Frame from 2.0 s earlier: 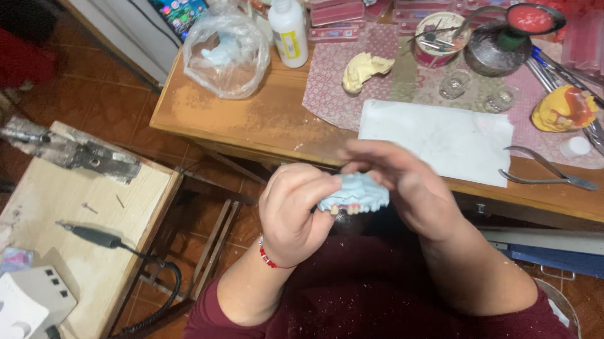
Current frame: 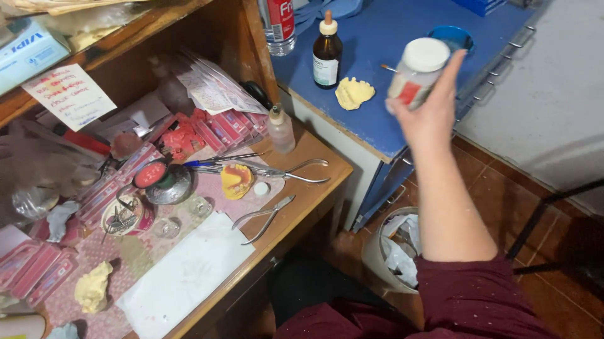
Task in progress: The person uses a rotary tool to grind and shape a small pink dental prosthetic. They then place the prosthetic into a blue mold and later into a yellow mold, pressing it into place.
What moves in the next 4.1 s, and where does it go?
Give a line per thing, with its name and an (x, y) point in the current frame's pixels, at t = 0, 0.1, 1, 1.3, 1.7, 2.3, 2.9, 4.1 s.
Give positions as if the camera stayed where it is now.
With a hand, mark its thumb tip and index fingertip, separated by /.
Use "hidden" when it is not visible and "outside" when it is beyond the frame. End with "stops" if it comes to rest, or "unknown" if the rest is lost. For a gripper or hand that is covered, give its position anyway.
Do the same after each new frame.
pale yellow full-arch dental mold: (354, 93) (354, 93) (263, 233) outside outside outside outside outside
jar with white lid and red label: (416, 74) (421, 66) (375, 103) hidden hidden hidden hidden hidden
right hand: (388, 104)/(468, 55) (392, 98)/(451, 57) (270, 230)/(256, 198) outside/(144, 316) outside outside outside outside

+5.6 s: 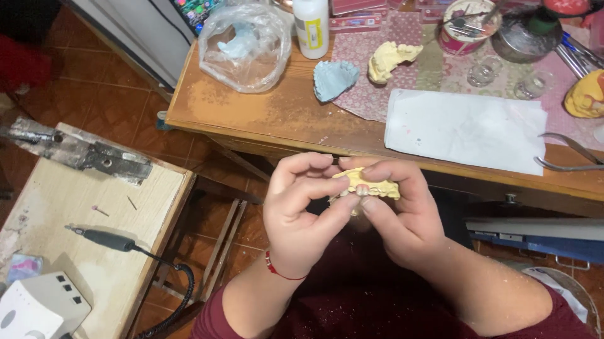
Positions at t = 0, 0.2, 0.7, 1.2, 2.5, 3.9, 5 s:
small pink dental prosthetic: (359, 190) (358, 195) (367, 198) (365, 199) (364, 199) (240, 235) (149, 292)
pale yellow full-arch dental mold: (366, 186) (363, 191) (366, 194) (362, 200) (359, 201) hidden hidden
black rotary tool handpiece: (107, 239) (107, 239) (107, 239) (107, 239) (107, 239) (107, 239) (151, 230)
left hand: (356, 196)/(344, 182) (355, 200)/(340, 171) (361, 204)/(345, 178) (362, 204)/(343, 185) (357, 204)/(337, 186) (236, 241)/(228, 231) (95, 295)/(95, 289)

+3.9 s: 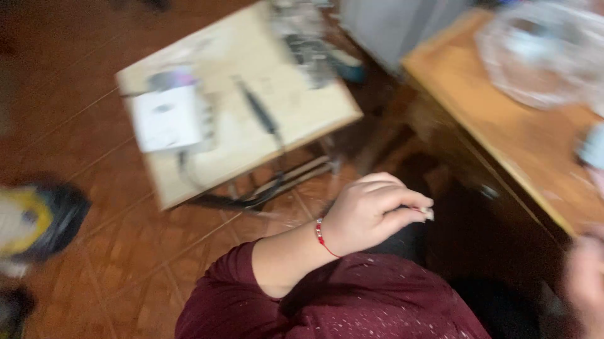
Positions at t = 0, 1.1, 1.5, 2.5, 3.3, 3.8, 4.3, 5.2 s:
small pink dental prosthetic: (428, 214) (307, 190) (269, 183) (299, 207) (300, 208) (298, 211) stops
black rotary tool handpiece: (259, 109) (304, 134) (295, 178) (296, 199) (290, 200) (288, 202) (283, 203) (279, 203)
left hand: (416, 214)/(419, 202) (223, 146)/(224, 142) (264, 173)/(274, 171) (302, 192)/(313, 198) (303, 192)/(314, 198) (305, 200)/(312, 200) (306, 202)/(312, 205) (307, 203)/(315, 207)

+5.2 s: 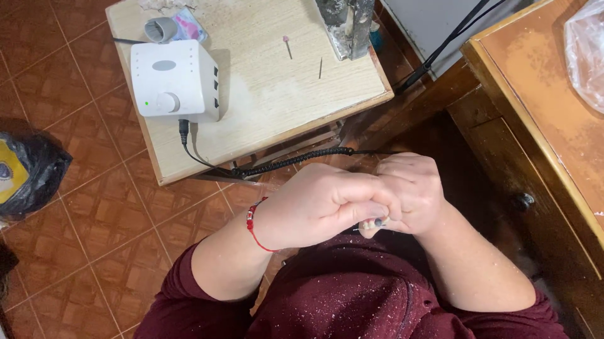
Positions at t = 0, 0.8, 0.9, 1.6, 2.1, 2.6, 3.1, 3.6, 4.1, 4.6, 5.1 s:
small pink dental prosthetic: (370, 224) (372, 222) (373, 221) (372, 220) (321, 174) (368, 188) (415, 202) (463, 217) (534, 257) outside outside
black rotary tool handpiece: (381, 221) (383, 219) (383, 218) (383, 218) (356, 130) (313, 109) (277, 91) (245, 75) stops
left hand: (385, 212)/(393, 217) (387, 207)/(396, 212) (387, 207)/(395, 212) (384, 206)/(392, 209) (313, 171)/(321, 156) (280, 115)/(293, 107) (382, 161)/(385, 154) (461, 217)/(458, 206) (199, 100)/(193, 86) (365, 104)/(372, 67) outside
right hand: (359, 226)/(372, 187) (356, 227)/(366, 188) (357, 227)/(364, 187) (358, 228)/(366, 184) (357, 135)/(360, 116) (346, 87)/(339, 81) (454, 216)/(458, 193) (472, 226)/(464, 210) (533, 262)/(543, 264) outside outside

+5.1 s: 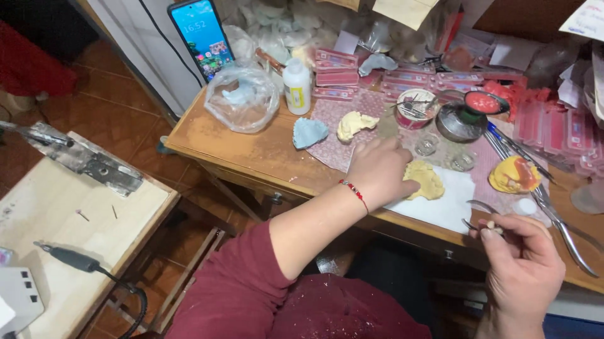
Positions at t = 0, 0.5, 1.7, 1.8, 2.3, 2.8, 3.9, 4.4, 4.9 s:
small pink dental prosthetic: (490, 227) (449, 204) (349, 227) (349, 228) (356, 235) (342, 234) (357, 262) (356, 267) (359, 260)
pale yellow full-arch dental mold: (423, 179) (396, 194) (344, 219) (344, 220) (342, 226) (345, 226) (358, 250) (356, 259) (353, 252)
left hand: (417, 188)/(404, 163) (389, 199)/(377, 182) (353, 247)/(358, 196) (354, 249)/(359, 197) (351, 260)/(358, 203) (328, 240)/(344, 205) (341, 272)/(345, 228) (344, 278)/(347, 237) (353, 270)/(347, 230)
right hand: (485, 227)/(494, 218) (444, 209)/(457, 194) (352, 230)/(358, 209) (354, 231)/(359, 209) (355, 235)/(365, 210) (343, 240)/(358, 202) (357, 273)/(365, 224) (353, 274)/(359, 240) (364, 266)/(364, 230)

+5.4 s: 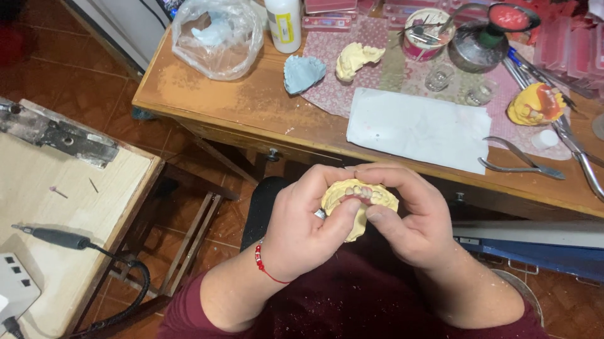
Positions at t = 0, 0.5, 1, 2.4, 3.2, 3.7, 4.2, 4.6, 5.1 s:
small pink dental prosthetic: (357, 195) (352, 188) (361, 201) (304, 221) (312, 201) (317, 200) (308, 207) (307, 204) (317, 190)
pale yellow full-arch dental mold: (359, 202) (346, 192) (354, 214) (282, 221) (305, 198) (310, 200) (303, 211) (301, 209) (324, 205)
left hand: (356, 201)/(352, 178) (352, 192)/(348, 171) (348, 247)/(354, 170) (294, 230)/(277, 196) (303, 211)/(292, 178) (303, 206)/(294, 180) (297, 210)/(294, 189) (295, 209)/(289, 190) (305, 219)/(306, 167)
right hand: (370, 210)/(368, 175) (362, 202)/(374, 173) (401, 223)/(374, 183) (316, 236)/(310, 199) (317, 209)/(312, 169) (318, 207)/(313, 177) (313, 215)/(311, 183) (312, 214)/(312, 185) (332, 203)/(342, 168)

